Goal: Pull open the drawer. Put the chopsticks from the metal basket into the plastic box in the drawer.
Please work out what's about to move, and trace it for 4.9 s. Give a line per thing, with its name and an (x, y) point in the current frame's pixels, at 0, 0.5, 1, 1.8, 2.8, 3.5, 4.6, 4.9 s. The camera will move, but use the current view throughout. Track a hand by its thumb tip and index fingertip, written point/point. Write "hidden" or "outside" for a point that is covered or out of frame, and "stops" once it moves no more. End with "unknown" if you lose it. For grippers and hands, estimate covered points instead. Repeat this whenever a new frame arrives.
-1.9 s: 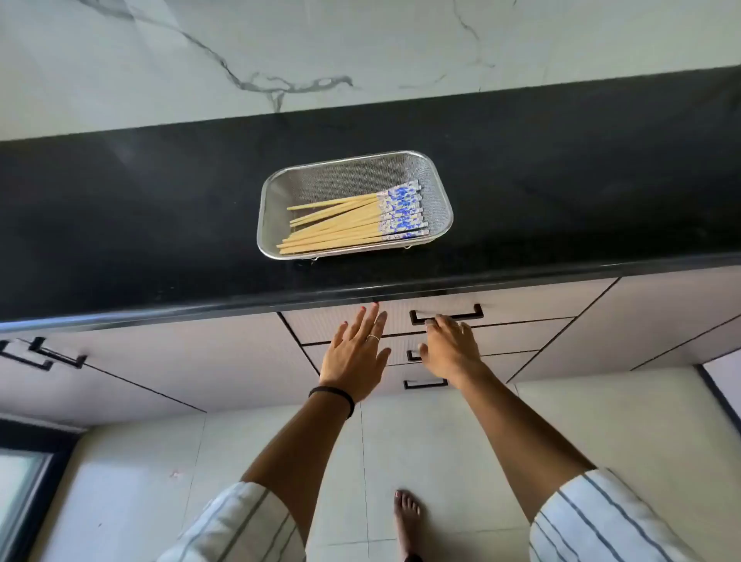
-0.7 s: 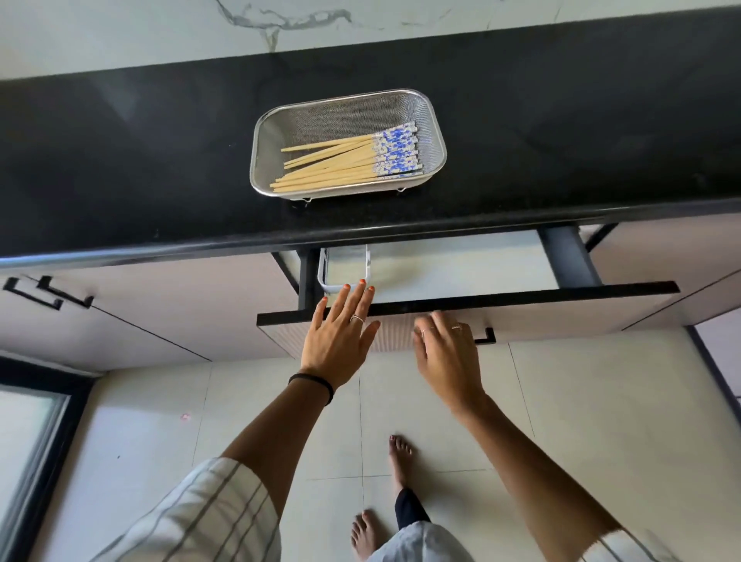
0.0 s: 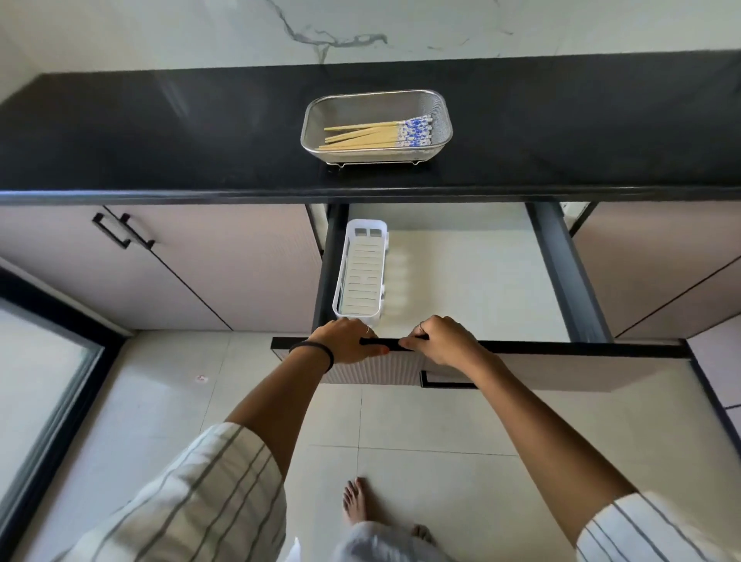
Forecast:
wide drawer with black handle: (457, 295) (466, 327) (448, 342) stops
bunch of wooden chopsticks with blue-white ends: hidden hidden hidden hidden hidden (365, 145) (370, 253) (359, 291)
left hand: (383, 349)/(373, 346) (386, 408)/(370, 394) (392, 396)/(376, 396) (319, 181)/(302, 145) (324, 173)/(310, 129) (314, 163)/(307, 128) (312, 278)/(335, 252) (313, 309)/(343, 278)
right hand: (400, 340)/(421, 355) (398, 401)/(427, 403) (393, 399)/(403, 399) (369, 155)/(366, 160) (357, 149)/(362, 143) (373, 139)/(363, 137) (377, 234)/(372, 236) (362, 278)/(355, 277)

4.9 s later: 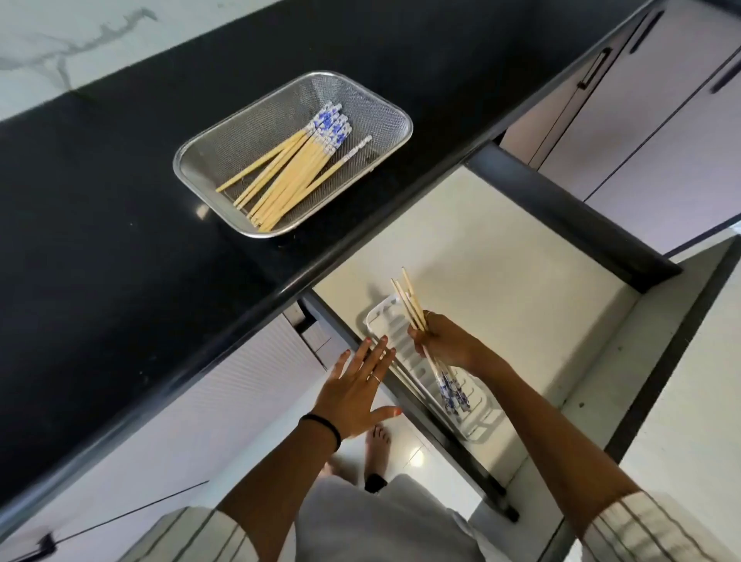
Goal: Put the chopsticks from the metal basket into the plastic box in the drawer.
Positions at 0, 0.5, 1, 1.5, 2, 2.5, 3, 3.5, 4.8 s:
bunch of wooden chopsticks with blue-white ends: (431, 348) (426, 365) (430, 358) (430, 369) (425, 373) (427, 371) (427, 369) (426, 369) (419, 377)
right hand: (415, 331)/(414, 338) (420, 368)/(414, 371) (424, 361)/(425, 356) (430, 365)/(428, 367) (427, 360)/(428, 358) (422, 375)/(427, 386) (423, 361)/(420, 364) (413, 374)/(412, 364) (417, 377)/(402, 363)

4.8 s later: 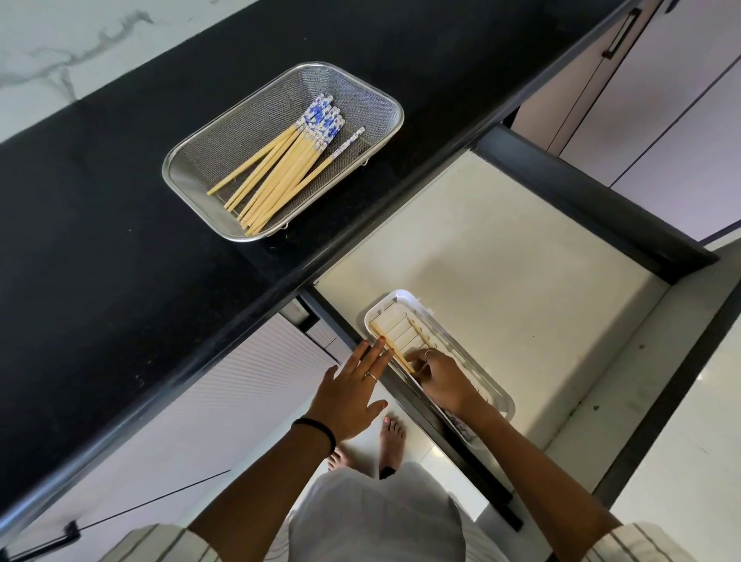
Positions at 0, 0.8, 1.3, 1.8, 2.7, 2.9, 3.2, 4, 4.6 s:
left hand: (390, 398)/(387, 347) (388, 397)/(387, 347) (390, 397)/(389, 347) (388, 397)/(387, 347) (386, 396)/(387, 347) (385, 399)/(387, 348) (384, 401)/(387, 348) (379, 392)/(388, 345) (377, 377)/(387, 338)
right hand: (419, 375)/(404, 361) (418, 374)/(409, 358) (426, 385)/(415, 364) (420, 379)/(412, 359) (423, 380)/(412, 366) (417, 373)/(417, 366) (426, 383)/(422, 379) (413, 210)/(401, 209) (322, 171)/(294, 157)

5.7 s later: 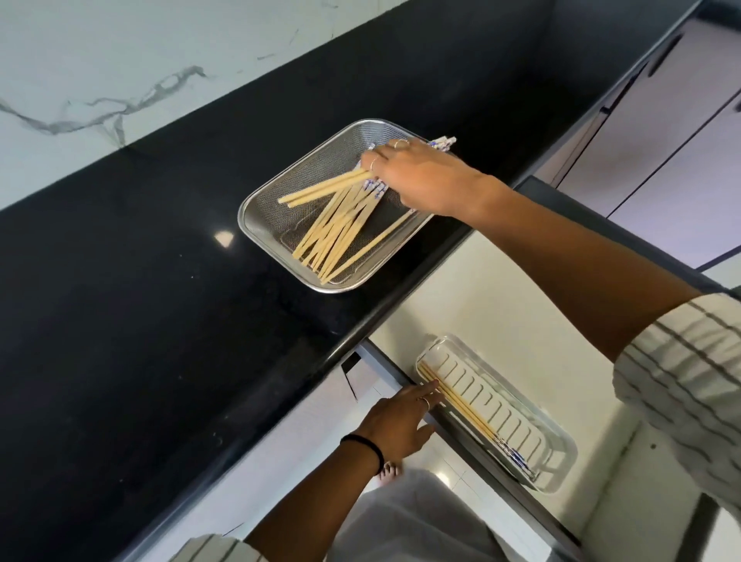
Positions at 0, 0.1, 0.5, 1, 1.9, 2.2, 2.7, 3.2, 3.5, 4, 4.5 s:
bunch of wooden chopsticks with blue-white ends: (368, 174) (388, 158) (522, 285) (499, 398) (482, 416) (482, 414) (481, 414) (477, 415) (477, 417) (482, 415) (483, 414)
right hand: (402, 171)/(367, 161) (428, 165)/(394, 152) (520, 302)/(509, 303) (490, 405)/(482, 397) (491, 419)/(475, 400) (506, 433)/(483, 405) (523, 445)/(496, 417) (513, 449)/(499, 425) (514, 450)/(497, 424) (510, 441)/(495, 419) (509, 441)/(488, 414)

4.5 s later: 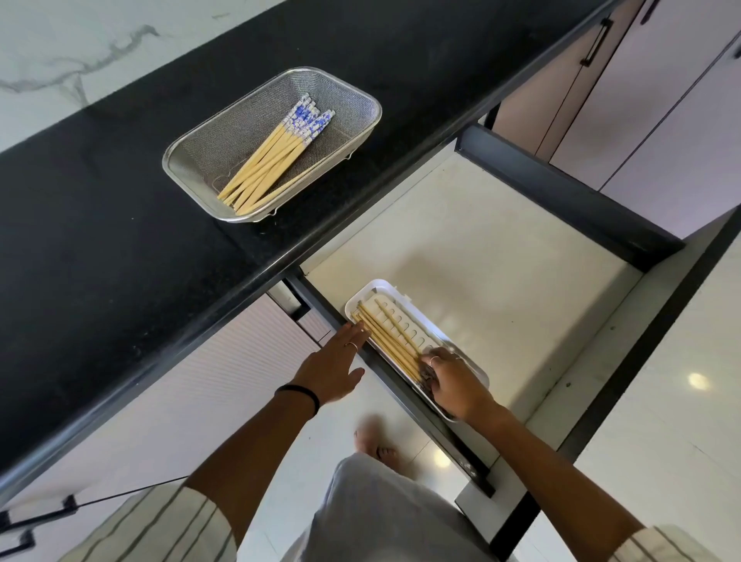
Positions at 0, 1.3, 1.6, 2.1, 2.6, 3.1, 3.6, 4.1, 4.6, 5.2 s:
bunch of wooden chopsticks with blue-white ends: hidden hidden hidden hidden hidden hidden hidden hidden (282, 156) (259, 80)
left hand: (364, 365)/(365, 324) (367, 364)/(366, 321) (366, 362)/(366, 321) (364, 365)/(365, 322) (366, 363)/(366, 321) (365, 362)/(366, 321) (368, 361)/(367, 323) (369, 359)/(368, 322) (361, 350)/(361, 315) (359, 347)/(358, 314)
right hand: (432, 378)/(418, 355) (431, 387)/(409, 361) (423, 377)/(410, 352) (418, 372)/(413, 351) (419, 364)/(415, 340) (426, 352)/(411, 341) (368, 174)/(354, 172) (300, 185)/(278, 155) (289, 158)/(271, 157) (296, 97)/(259, 83)

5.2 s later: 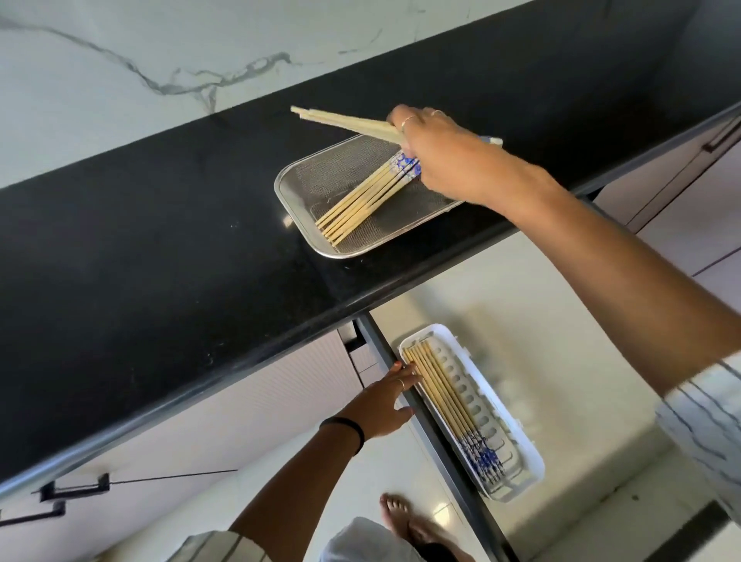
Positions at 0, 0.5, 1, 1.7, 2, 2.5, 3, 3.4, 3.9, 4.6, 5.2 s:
bunch of wooden chopsticks with blue-white ends: (396, 131) (504, 371) (467, 417) (468, 420) stops
left hand: (416, 405)/(421, 368) (421, 412)/(425, 374) (424, 422)/(428, 383) (424, 424)/(427, 382) (424, 424)/(427, 382) (425, 426)/(427, 382) (418, 435)/(425, 382) stops
right hand: (427, 153)/(395, 134) (498, 372)/(486, 368) (477, 416)/(462, 399) (482, 442)/(466, 413) (480, 454)/(465, 421) (487, 460)/(474, 422) (481, 468)/(478, 419) (485, 476)/(474, 419) (474, 452)/(472, 404) (483, 450)/(463, 404) (486, 461)/(469, 413)

